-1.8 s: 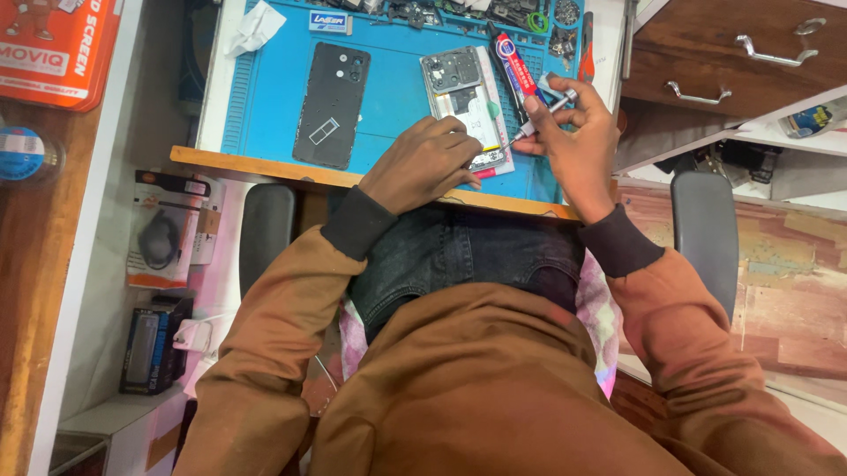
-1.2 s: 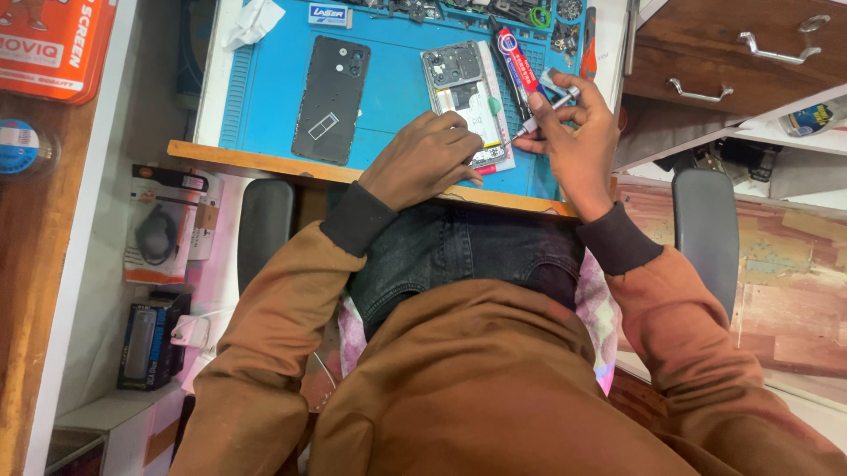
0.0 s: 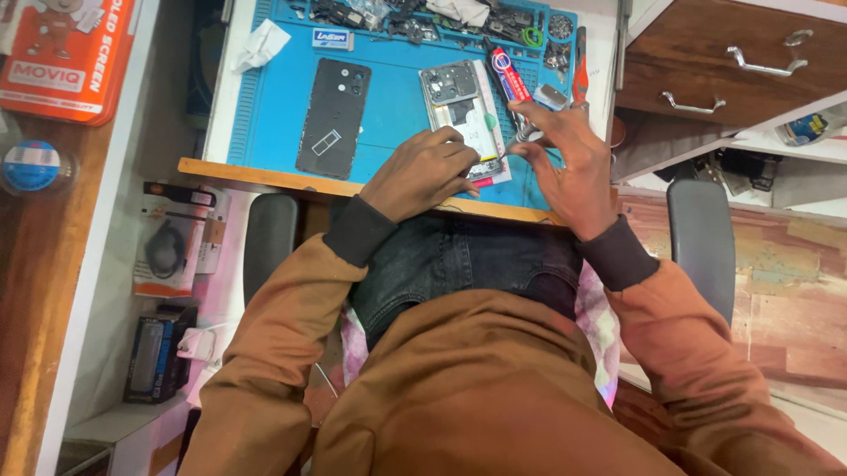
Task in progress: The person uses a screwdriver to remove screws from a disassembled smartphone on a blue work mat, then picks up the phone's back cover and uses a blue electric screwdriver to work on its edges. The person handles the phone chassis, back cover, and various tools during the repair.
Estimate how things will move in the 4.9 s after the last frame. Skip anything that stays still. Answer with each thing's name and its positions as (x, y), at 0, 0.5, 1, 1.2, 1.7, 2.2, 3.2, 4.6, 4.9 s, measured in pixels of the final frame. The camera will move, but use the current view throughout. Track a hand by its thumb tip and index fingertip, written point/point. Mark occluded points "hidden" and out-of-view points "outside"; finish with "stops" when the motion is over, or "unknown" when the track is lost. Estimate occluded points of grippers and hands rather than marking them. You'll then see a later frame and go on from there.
silver precision screwdriver: (520, 138) (515, 140) (517, 138) (515, 138) (513, 138) (510, 139) (508, 139) (497, 152) (494, 154)
left hand: (476, 194)/(473, 163) (473, 193)/(474, 163) (477, 192)/(468, 166) (474, 176)/(464, 161) (468, 171)/(453, 157) (467, 164)/(445, 156) (472, 184)/(458, 163) (456, 163)/(457, 123) (458, 162)/(460, 125)
right hand: (514, 147)/(518, 103) (524, 153)/(519, 98) (526, 148)/(519, 90) (506, 153)/(517, 94) (525, 146)/(512, 94) (516, 152)/(506, 92) (497, 152)/(541, 85) (497, 162)/(518, 101) (502, 165)/(515, 104)

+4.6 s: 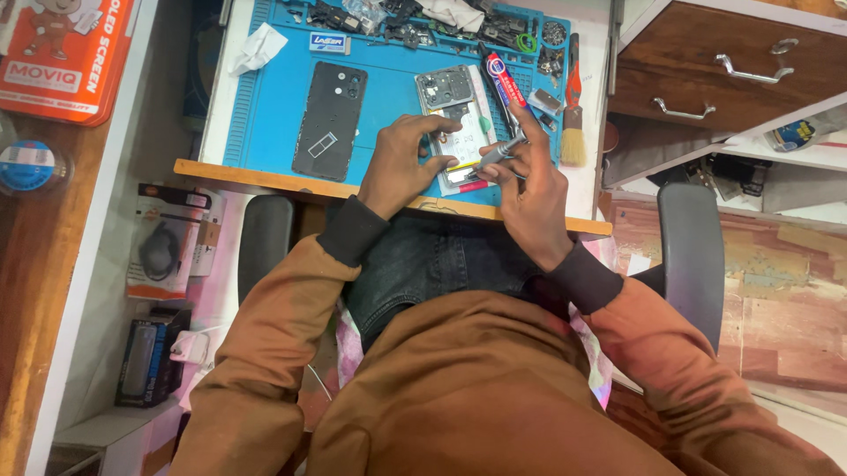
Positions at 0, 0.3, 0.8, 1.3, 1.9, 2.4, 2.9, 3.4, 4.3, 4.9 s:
silver precision screwdriver: (495, 155) (491, 156) (479, 161) (477, 159) (474, 160) (481, 159) (385, 70) (347, 63) (350, 66) (357, 63)
left hand: (454, 165)/(455, 126) (456, 165)/(458, 128) (454, 167)/(456, 132) (453, 166)/(457, 134) (444, 145)/(454, 134) (251, 67)/(256, 55) (254, 69)/(255, 60) (250, 63)/(250, 54) (333, 99)/(322, 72) (332, 101)/(328, 90)
right hand: (495, 164)/(515, 105) (499, 168)/(512, 108) (491, 162)/(471, 121) (490, 168)/(472, 119) (483, 163)/(468, 121) (483, 168)/(470, 120) (370, 81)/(394, 15) (337, 79)/(349, 13) (342, 74)/(366, 11) (348, 71)/(379, 11)

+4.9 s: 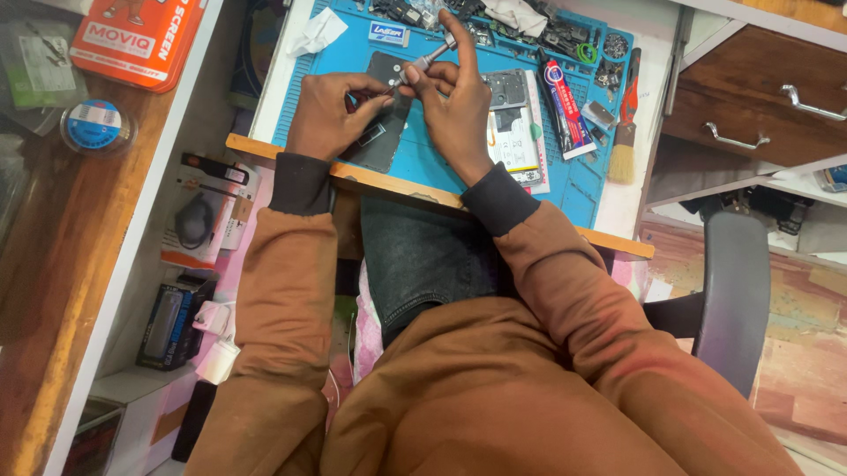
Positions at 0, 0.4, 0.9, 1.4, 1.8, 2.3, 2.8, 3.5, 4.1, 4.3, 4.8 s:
silver precision screwdriver: (420, 63) (423, 64) (425, 59) (423, 60) (424, 62) (432, 62) (550, 144) (525, 157) (511, 165) stops
left hand: (390, 99)/(387, 88) (389, 97)/(385, 85) (387, 94)/(383, 87) (386, 95)/(382, 87) (384, 97)/(381, 89) (380, 94)/(384, 90) (399, 98)/(402, 96) (436, 134)/(429, 127) (427, 123)/(419, 116) (418, 113)/(408, 108) (408, 99)/(399, 92)
right hand: (410, 70)/(448, 13) (413, 69)/(453, 13) (416, 63)/(458, 7) (413, 66)/(453, 7) (413, 68)/(454, 10) (422, 68)/(462, 8) (543, 150)/(584, 93) (523, 163)/(554, 106) (517, 166)/(518, 124) (503, 169)/(518, 123) (521, 176)/(509, 134)

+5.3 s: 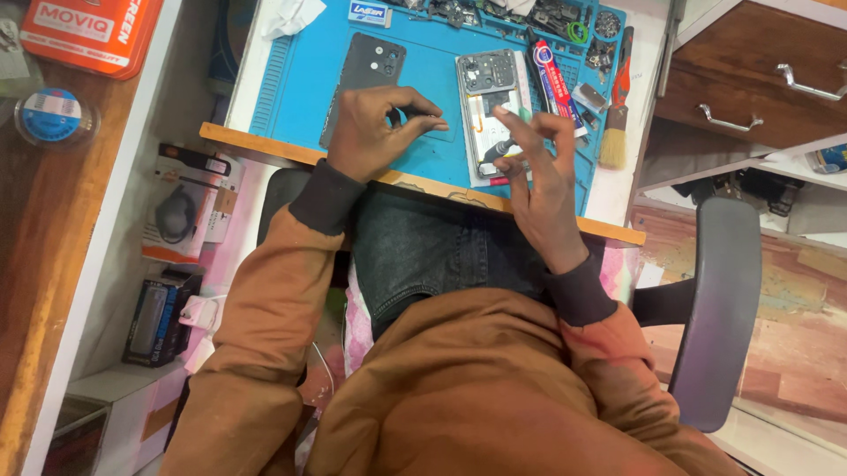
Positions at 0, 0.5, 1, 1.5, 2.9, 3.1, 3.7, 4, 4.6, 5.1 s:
silver precision screwdriver: (498, 151) (500, 148) (494, 150) (520, 134) (535, 144) (529, 144) (517, 146) (519, 145) (517, 145) (526, 140)
left hand: (442, 122)/(435, 112) (462, 146)/(454, 135) (469, 164)/(458, 152) (474, 169)/(466, 153) (464, 160)/(461, 148) (457, 157)/(457, 150) stops
right hand: (510, 155)/(503, 112) (499, 151)/(508, 101) (503, 157)/(498, 111) (511, 143)/(567, 91) (528, 144)/(575, 92) (519, 146)/(566, 92) (511, 149)/(551, 91) (512, 149)/(556, 91) (510, 149)/(553, 91) (519, 137)/(556, 92)

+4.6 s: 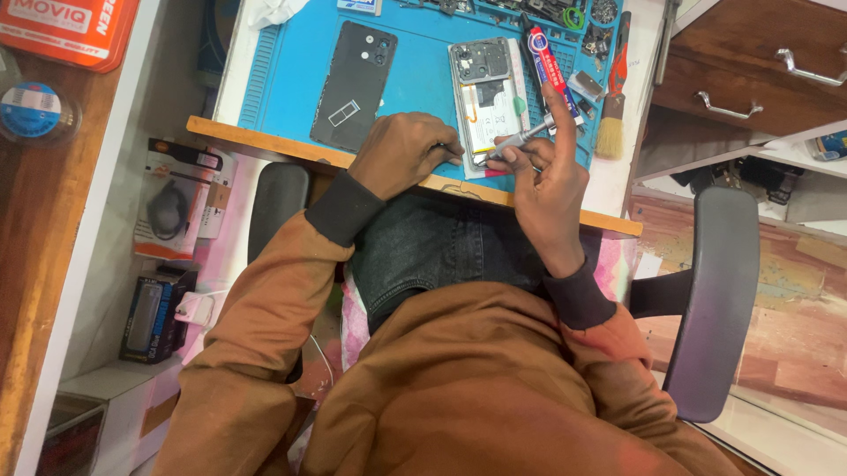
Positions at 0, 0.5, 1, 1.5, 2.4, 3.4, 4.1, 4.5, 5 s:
right hand: (508, 145)/(551, 86) (516, 133)/(553, 87) (505, 132)/(545, 88) (507, 131)/(552, 85) (508, 133)/(560, 82) (508, 135)/(563, 83) (513, 145)/(559, 88) (520, 155)/(540, 100) (509, 155)/(529, 105)

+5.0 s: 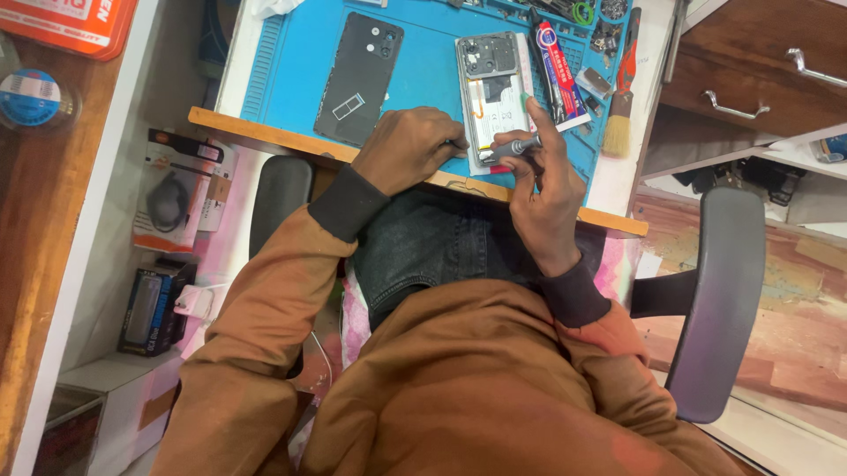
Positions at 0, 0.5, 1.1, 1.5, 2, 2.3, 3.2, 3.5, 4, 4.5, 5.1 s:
silver precision screwdriver: (510, 149) (491, 155) (489, 157) (488, 155) (484, 155) (483, 156) (505, 139) (541, 135) (575, 139) (580, 140) (571, 143)
left hand: (455, 149)/(457, 143) (455, 153)/(458, 145) (454, 158)/(457, 150) (456, 162)/(451, 151) (461, 163)/(451, 151) stops
right hand: (513, 153)/(535, 101) (507, 172)/(486, 126) (495, 160)/(491, 118) (494, 165)/(491, 120) (500, 165)/(479, 114) (495, 163)/(479, 115) (492, 144)/(545, 91) (523, 142)/(588, 93) (562, 144)/(621, 101) (566, 142)/(627, 96) (567, 148)/(611, 99)

